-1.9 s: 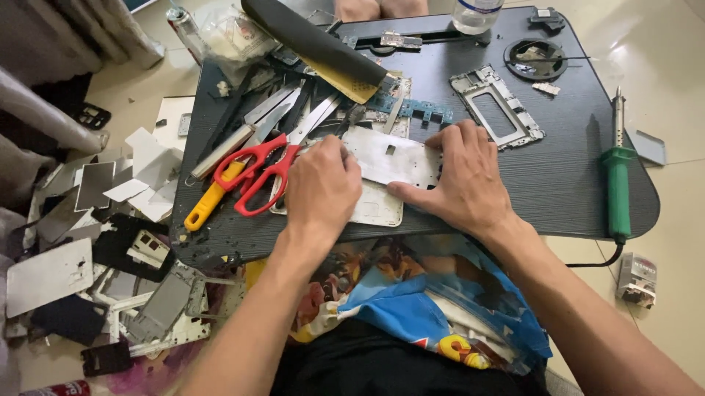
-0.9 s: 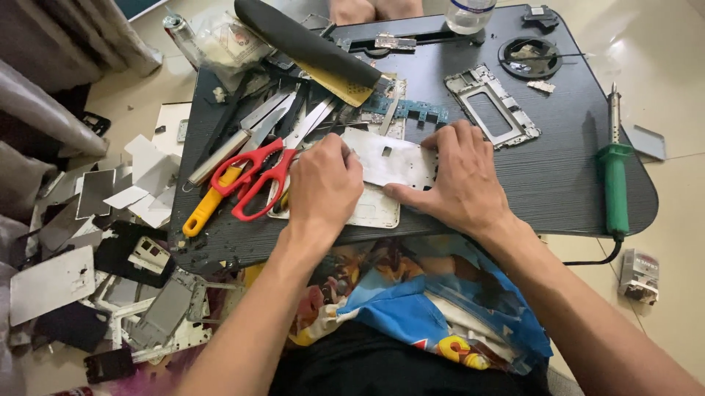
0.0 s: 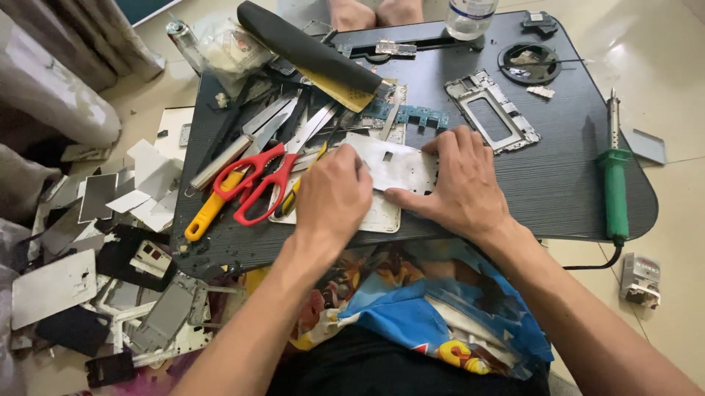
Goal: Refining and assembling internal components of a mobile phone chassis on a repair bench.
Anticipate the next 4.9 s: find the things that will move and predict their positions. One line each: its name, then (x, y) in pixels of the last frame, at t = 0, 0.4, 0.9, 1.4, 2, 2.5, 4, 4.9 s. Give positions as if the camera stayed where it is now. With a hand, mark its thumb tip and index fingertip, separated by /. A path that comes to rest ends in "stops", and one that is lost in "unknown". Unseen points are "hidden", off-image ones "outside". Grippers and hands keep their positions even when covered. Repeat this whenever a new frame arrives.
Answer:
left hand: (360, 170)/(356, 175) (353, 165)/(352, 172) (353, 165)/(350, 170) (356, 164)/(354, 170) (345, 163)/(342, 168) (344, 162)/(344, 167) (362, 162)/(356, 167) (358, 166)/(353, 171)

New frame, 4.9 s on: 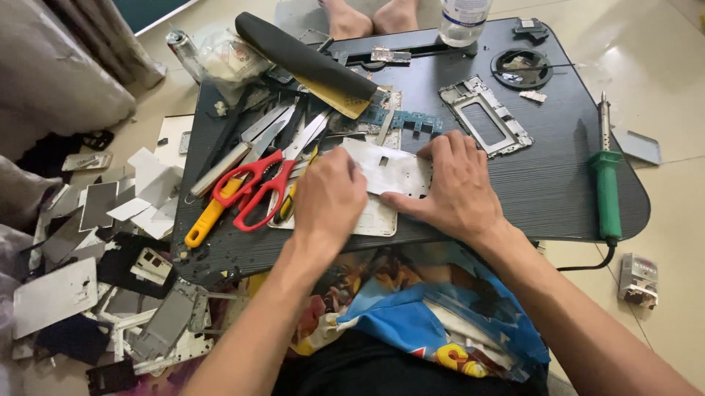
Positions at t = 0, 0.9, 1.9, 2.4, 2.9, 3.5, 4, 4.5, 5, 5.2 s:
silver metal phone plate: (388, 169) (389, 166) (424, 141) (424, 148) (424, 158) (421, 159) (420, 165) (429, 147) (397, 164) (401, 166)
yellow-handled brush: (300, 179) hidden hidden (292, 151) (350, 163) (383, 161) (385, 166) (330, 138) (301, 156) (301, 156)
small tan sandpaper scrap: hidden (322, 166) hidden hidden (285, 208) stops
left hand: (353, 172)/(348, 177) (334, 162)/(331, 165) (338, 175)/(337, 164) (299, 166)/(295, 149) (350, 201)/(366, 175) (376, 191)/(395, 164) (375, 189)/(394, 163) (330, 160)/(339, 133) (336, 161)/(339, 175) (347, 171)/(346, 175)
right hand: (385, 197)/(424, 158) (385, 196)/(422, 151) (489, 127)/(463, 135) (486, 127)/(459, 147) (478, 137)/(457, 144) (481, 135)/(453, 149) (477, 137)/(447, 154) (494, 137)/(474, 136) (427, 155)/(430, 143) (427, 154)/(428, 143)

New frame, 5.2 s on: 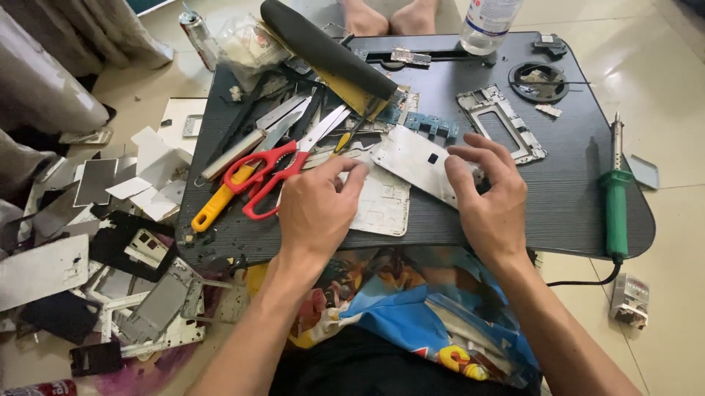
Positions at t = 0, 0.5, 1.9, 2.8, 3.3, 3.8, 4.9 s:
silver metal phone plate: (422, 166) (423, 164) (419, 161) (443, 153) (461, 163) stops
plastic bag of cotton balls: (252, 45) (252, 41) (244, 96) (167, 154) (326, 159) (336, 133) (350, 124)
left hand: (365, 167)/(363, 171) (261, 65)/(238, 43) (222, 129)/(196, 113) (76, 191)/(86, 181) (268, 160)/(275, 143) (356, 144)/(285, 138) (379, 150)/(339, 135)
right hand: (448, 156)/(447, 145) (451, 160)/(449, 158) (400, 182)/(429, 146) (438, 168)/(452, 153) (388, 175)/(389, 158) (395, 175)/(379, 201) (395, 191)/(389, 240)

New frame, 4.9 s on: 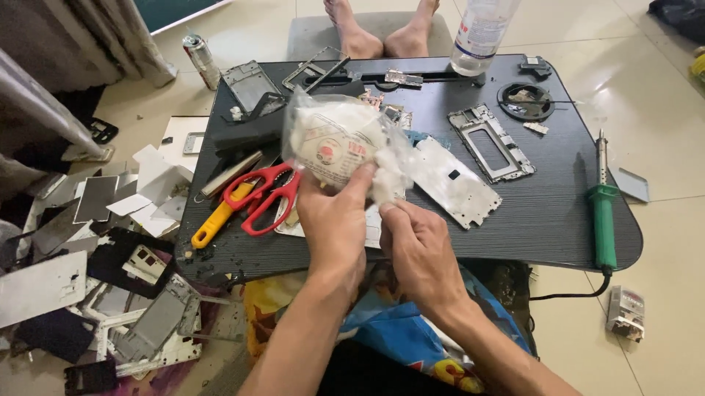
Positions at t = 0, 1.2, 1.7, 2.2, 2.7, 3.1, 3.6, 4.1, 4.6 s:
plastic bag of cotton balls: (345, 143) (352, 130) (262, 85) (258, 63) (271, 80) stops
curved metal tweezers: hidden hidden hidden hidden hidden hidden hidden (398, 200) (416, 191)
small white cotton wad: hidden hidden (393, 206) (435, 199) (430, 190) (437, 195) (451, 191) (435, 199) (430, 202)
left hand: (372, 166)/(335, 152) (373, 148)/(342, 133) (278, 103)/(256, 101) (255, 69)/(226, 85) (327, 129)/(326, 132) (383, 160)/(391, 147) (375, 167)/(369, 153) (422, 203)/(415, 204) (429, 211)/(423, 213)
right hand: (388, 205)/(382, 253) (389, 187)/(376, 235) (406, 216)/(386, 238) (426, 198)/(425, 214) (431, 196)/(421, 182) (440, 194)/(433, 193) (461, 188)/(453, 187) (444, 192)/(434, 190) (438, 197)/(431, 194)

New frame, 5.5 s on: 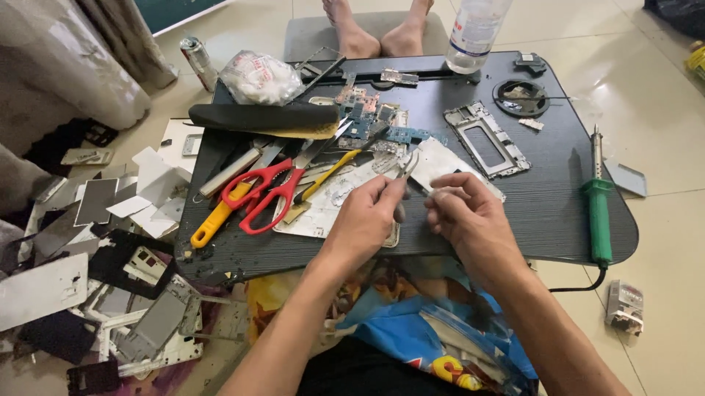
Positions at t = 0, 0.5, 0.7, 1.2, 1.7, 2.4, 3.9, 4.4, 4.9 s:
curved metal tweezers: (405, 171) (415, 187) (395, 184) (389, 188) (392, 190) (394, 181) (401, 179) stops
small white cotton wad: (433, 195) (440, 189) (442, 186) (417, 195) (416, 198) (415, 198) (417, 199) (416, 200) (432, 190)
left hand: (404, 183)/(410, 207) (406, 198)/(413, 191) (412, 199)/(407, 203) (419, 207)/(414, 203) (419, 209)/(413, 204) (412, 203)/(410, 207) (420, 208)/(411, 208) (411, 203)/(411, 212) (398, 186)/(412, 199)
right hand: (439, 192)/(434, 181) (437, 191)/(429, 179) (445, 184)/(434, 169) (429, 195)/(422, 191) (429, 199)/(419, 193) (422, 202)/(415, 192) (428, 201)/(421, 191) (426, 203)/(418, 194) (435, 192)/(435, 183)

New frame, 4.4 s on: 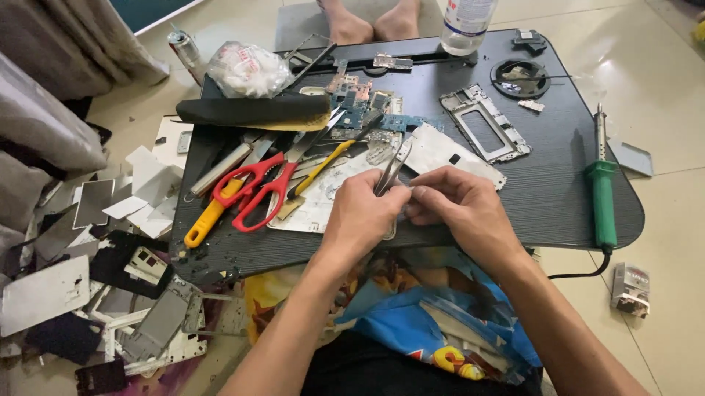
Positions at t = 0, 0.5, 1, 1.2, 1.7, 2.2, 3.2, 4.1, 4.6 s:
curved metal tweezers: (392, 169) (395, 172) (413, 181) (415, 181) (414, 182) (412, 183) (405, 177) stops
small white cotton wad: (410, 189) (427, 177) (434, 168) (427, 170) (429, 173) (424, 175) (422, 165) (418, 164) (417, 168)
clear plastic bottle: (467, 24) (467, 24) (467, 24) (467, 24) (467, 24) (467, 24) (464, 1) (507, 151) (511, 151)
left hand: (404, 193)/(405, 201) (389, 176)/(405, 188) (406, 190)/(412, 176) (405, 190)/(411, 182) (407, 192)/(411, 187) (404, 193)/(411, 189) (399, 187)/(405, 186) (396, 184)/(399, 185) (394, 187)/(397, 188)
right hand: (420, 192)/(412, 183) (429, 179)/(429, 170) (438, 171)/(435, 159) (435, 173)/(430, 159) (442, 171)/(430, 164) (435, 174)/(428, 166) (444, 22)/outside (540, 169)/(526, 119) (549, 164)/(528, 121)

